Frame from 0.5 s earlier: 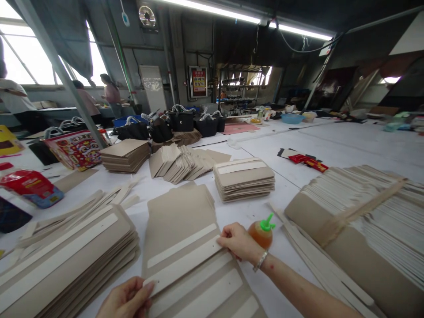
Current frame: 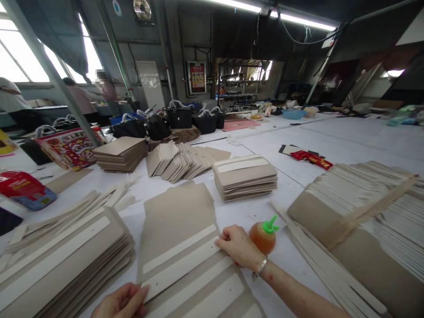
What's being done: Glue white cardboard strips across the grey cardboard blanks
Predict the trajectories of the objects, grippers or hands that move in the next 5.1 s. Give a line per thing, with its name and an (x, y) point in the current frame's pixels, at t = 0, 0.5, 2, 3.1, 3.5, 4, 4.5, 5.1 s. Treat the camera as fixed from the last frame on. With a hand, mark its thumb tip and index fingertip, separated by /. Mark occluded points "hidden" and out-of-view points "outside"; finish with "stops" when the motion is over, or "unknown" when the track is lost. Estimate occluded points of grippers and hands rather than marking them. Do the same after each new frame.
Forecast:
right hand: (220, 241)/(224, 249) (219, 240)/(224, 247) (217, 239)/(224, 249) (227, 259)/(207, 261) (207, 298)/(210, 249) outside/(212, 259) outside/(214, 306) (191, 278)/(199, 237)

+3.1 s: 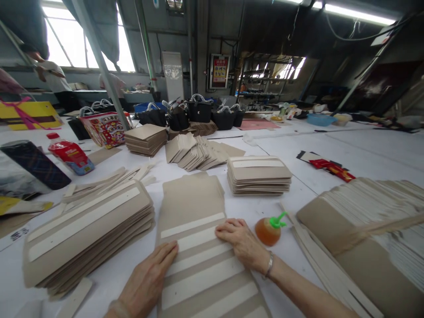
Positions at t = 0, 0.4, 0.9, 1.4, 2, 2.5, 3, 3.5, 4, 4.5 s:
bunch of grey cardboard blanks: (202, 261) (202, 261) (202, 261) (202, 261) (202, 261) (202, 261) (202, 261) (205, 277) (207, 283) (203, 275)
left hand: (161, 264)/(180, 248) (189, 278)/(184, 246) (196, 295)/(183, 253) outside/(205, 308) (193, 257)/(180, 229) (192, 258)/(187, 231) (185, 281)/(176, 241) outside/(162, 299) outside outside
right hand: (234, 240)/(216, 238) (214, 264)/(219, 229) (214, 279)/(220, 237) outside/(218, 272) (201, 248)/(209, 219) (196, 245)/(191, 227) unknown

